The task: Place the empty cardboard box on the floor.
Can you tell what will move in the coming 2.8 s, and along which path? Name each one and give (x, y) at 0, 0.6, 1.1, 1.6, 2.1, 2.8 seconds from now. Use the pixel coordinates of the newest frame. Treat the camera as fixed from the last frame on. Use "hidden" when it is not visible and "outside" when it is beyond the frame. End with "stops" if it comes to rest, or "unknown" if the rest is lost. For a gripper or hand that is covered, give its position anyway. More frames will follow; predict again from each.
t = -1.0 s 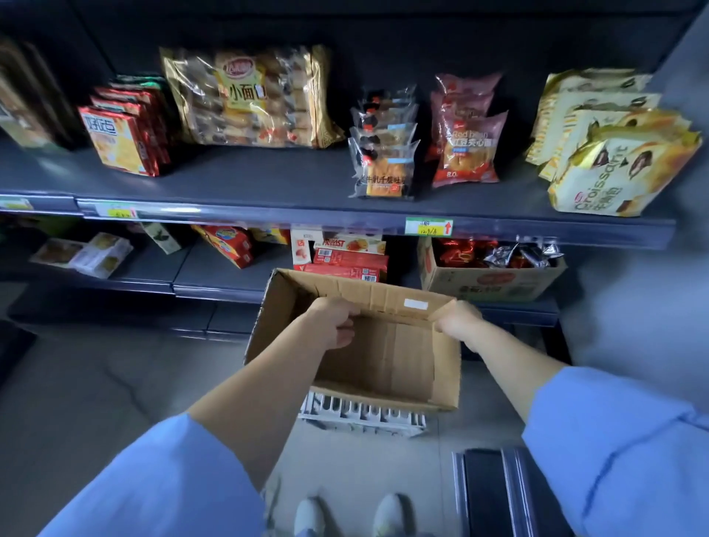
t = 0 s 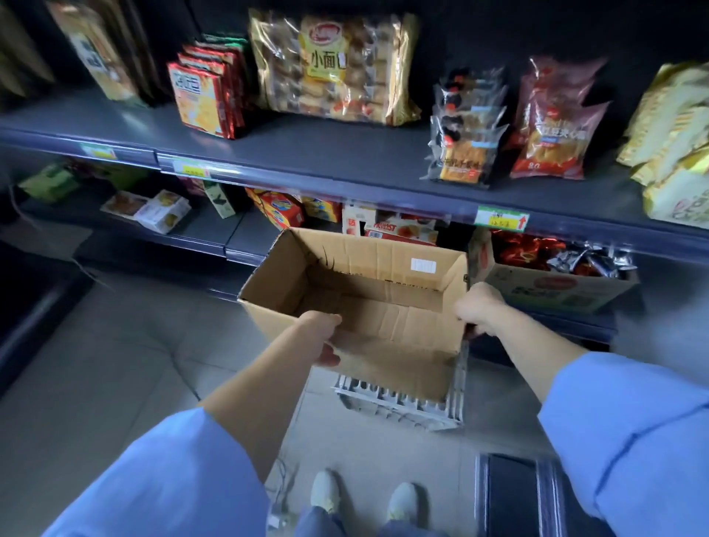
empty brown cardboard box: (357, 310) (115, 337) outside outside outside hidden

